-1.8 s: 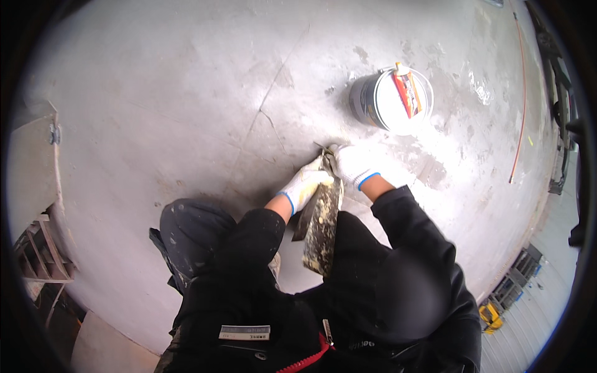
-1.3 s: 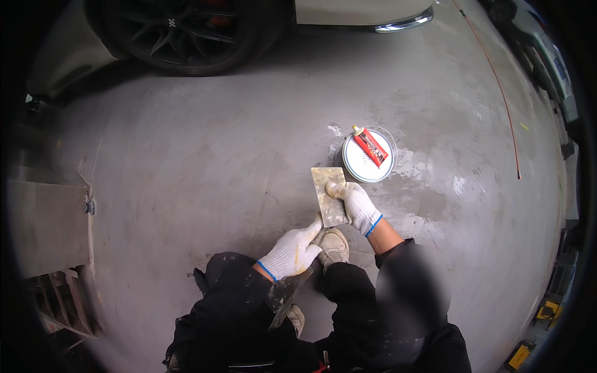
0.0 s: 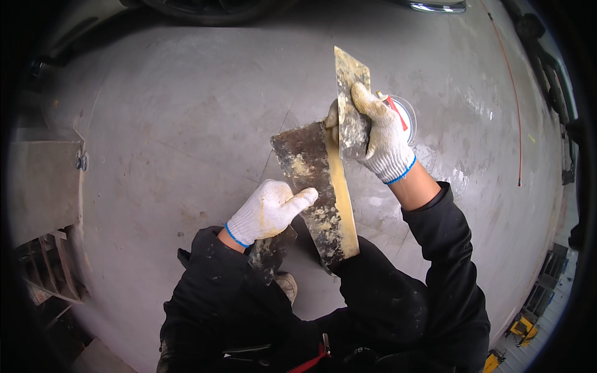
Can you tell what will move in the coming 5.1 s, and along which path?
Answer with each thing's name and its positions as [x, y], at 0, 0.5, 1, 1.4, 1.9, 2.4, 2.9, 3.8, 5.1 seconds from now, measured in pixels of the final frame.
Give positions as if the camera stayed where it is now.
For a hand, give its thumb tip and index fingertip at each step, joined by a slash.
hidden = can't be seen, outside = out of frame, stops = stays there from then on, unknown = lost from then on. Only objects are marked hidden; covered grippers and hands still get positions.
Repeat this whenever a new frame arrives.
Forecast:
long putty-stained metal scraper: [319, 194] [297, 178] [286, 184] [241, 155] [260, 157] [285, 153] [287, 14] [300, 14] [300, 14]
small yellow putty-coated scraper: [353, 101] [297, 144] [249, 164] [360, 101] [350, 101] [328, 135] [333, 166] [350, 90] [329, 144]
small bare steel scraper: [271, 254] [284, 252] [280, 249] [246, 248] [261, 242] [268, 214] [264, 61] [253, 134] [306, 195]
left hand: [310, 193]/[279, 214] [304, 188]/[305, 180] [290, 205]/[285, 178] [216, 173]/[228, 181] [243, 173]/[252, 180] [289, 165]/[290, 159] [276, 17]/[271, 29] [227, 75]/[247, 82] [290, 197]/[310, 169]
right hand: [361, 83]/[336, 104] [300, 135]/[296, 132] [261, 158]/[259, 150] [358, 95]/[354, 96] [352, 91]/[347, 94] [335, 132]/[314, 119] [332, 184]/[320, 174] [346, 107]/[350, 96] [317, 162]/[332, 149]

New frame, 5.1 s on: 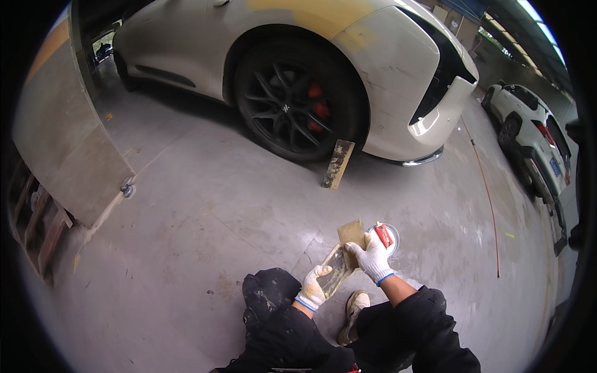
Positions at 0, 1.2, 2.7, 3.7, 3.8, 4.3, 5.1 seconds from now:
small yellow putty-coated scraper: [353, 241] [333, 262] [347, 262] [352, 258] [340, 276] [348, 266] [345, 272]
small bare steel scraper: [334, 270] [320, 280] [333, 284] [332, 279] [330, 283] [333, 294] [331, 306]
left hand: [326, 269]/[337, 257] [301, 254]/[331, 249] [336, 280]/[341, 263] [332, 282]/[335, 261] [332, 282]/[336, 263] [339, 274]/[344, 266] [338, 288]/[342, 281]
right hand: [346, 248]/[353, 244] [329, 260]/[329, 258] [338, 262]/[339, 261] [342, 256]/[343, 255] [338, 260]/[339, 259] [339, 262]/[341, 262] [336, 267]/[337, 270]

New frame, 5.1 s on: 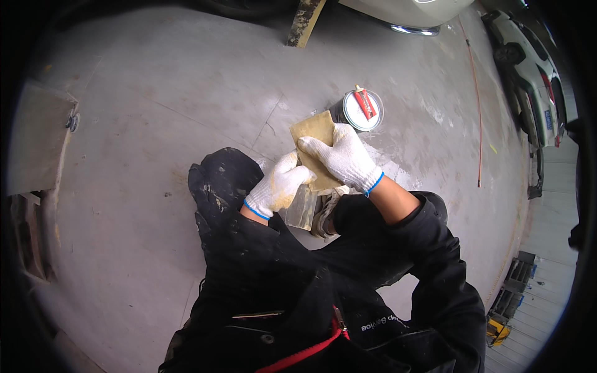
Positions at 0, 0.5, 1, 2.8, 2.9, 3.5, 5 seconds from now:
small yellow putty-coated scraper: [317, 151] [323, 142] [344, 126] [305, 167] [305, 167] [317, 136] [327, 133]
small bare steel scraper: [300, 199] [305, 196] [312, 182] hidden hidden [285, 148] [305, 151]
left hand: [307, 173]/[314, 162] [312, 177]/[320, 160] [310, 152]/[319, 144] [297, 154]/[294, 135] [296, 151]/[297, 136] [258, 140]/[305, 131] [295, 155]/[298, 134]
right hand: [302, 144]/[305, 147] [306, 138]/[307, 140] [334, 112]/[340, 112] [296, 146]/[296, 143] [293, 151]/[294, 148] [296, 135]/[298, 139] [314, 117]/[315, 115]

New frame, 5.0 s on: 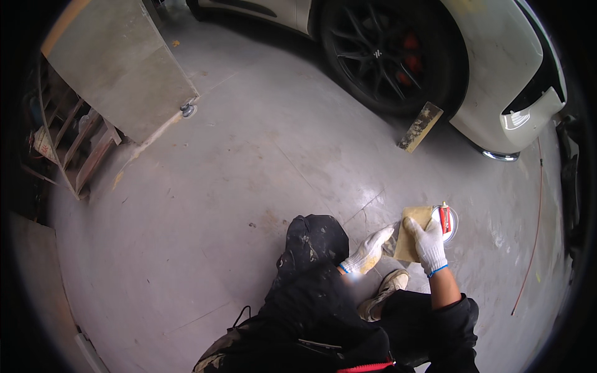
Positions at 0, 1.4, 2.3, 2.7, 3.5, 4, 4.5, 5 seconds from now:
small yellow putty-coated scraper: [413, 234] [396, 237] [419, 229] [389, 247] [388, 251] [385, 256] [390, 249] [384, 251]
small bare steel scraper: [390, 242] [376, 243] [386, 233] [382, 232] [389, 228] [392, 230] [386, 228] [388, 225]
left hand: [381, 243]/[390, 227] [353, 213]/[392, 223] [374, 229]/[397, 215] [372, 228]/[386, 219] [369, 222]/[383, 222] [368, 224]/[383, 224] [364, 221]/[386, 221] [362, 218]/[381, 227]
right hand: [409, 219]/[409, 217] [390, 229]/[388, 229] [418, 212]/[415, 213] [388, 232]/[389, 228] [387, 237]/[388, 235] [380, 248]/[382, 245] [391, 236]/[392, 235] [381, 245]/[381, 244]

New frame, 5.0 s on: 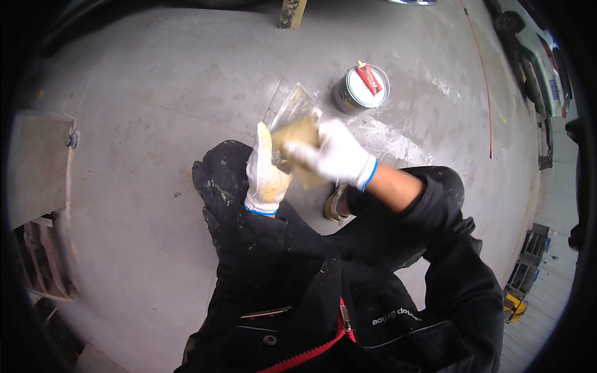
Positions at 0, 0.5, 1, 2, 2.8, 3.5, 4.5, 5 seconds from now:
small yellow putty-coated scraper: [300, 151] [306, 147] [317, 163] [320, 157] [327, 153] [316, 153] [326, 137] [319, 140]
small bare steel scraper: [292, 117] [300, 103] [276, 107] [261, 116] [282, 115] [269, 117] [302, 174] [295, 167]
left hand: [254, 126]/[287, 122] [251, 130]/[297, 117] [281, 132]/[257, 93] [245, 127]/[238, 87] [294, 140]/[267, 93] [240, 121]/[247, 88] [304, 163]/[306, 127] [295, 163]/[304, 121]
right hand: [291, 147]/[293, 145] [292, 143]/[288, 141] [303, 137]/[296, 138] [313, 129]/[303, 130] [323, 121]/[311, 121] [310, 134]/[302, 132] [309, 121]/[316, 116] [301, 134]/[305, 131]

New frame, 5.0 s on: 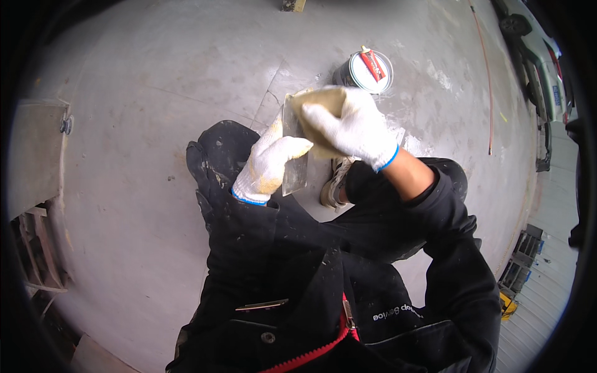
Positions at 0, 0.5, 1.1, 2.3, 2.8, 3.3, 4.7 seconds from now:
small yellow putty-coated scraper: [322, 121] [329, 114] [329, 123] [301, 159] [344, 88] [339, 98] [304, 140]
small bare steel scraper: [295, 149] [299, 149] [305, 162] [272, 109] [293, 135] [288, 116] [292, 174]
left hand: [296, 144]/[306, 102] [305, 129]/[309, 101] [311, 147]/[310, 124] [246, 93]/[247, 79] [284, 123]/[305, 116] [271, 108]/[292, 90] [304, 166]/[321, 139]
right hand: [303, 114]/[307, 112] [313, 95]/[317, 94] [317, 101]/[324, 101] [287, 153]/[286, 145] [334, 60]/[333, 61] [326, 79]/[330, 75] [298, 147]/[306, 136]

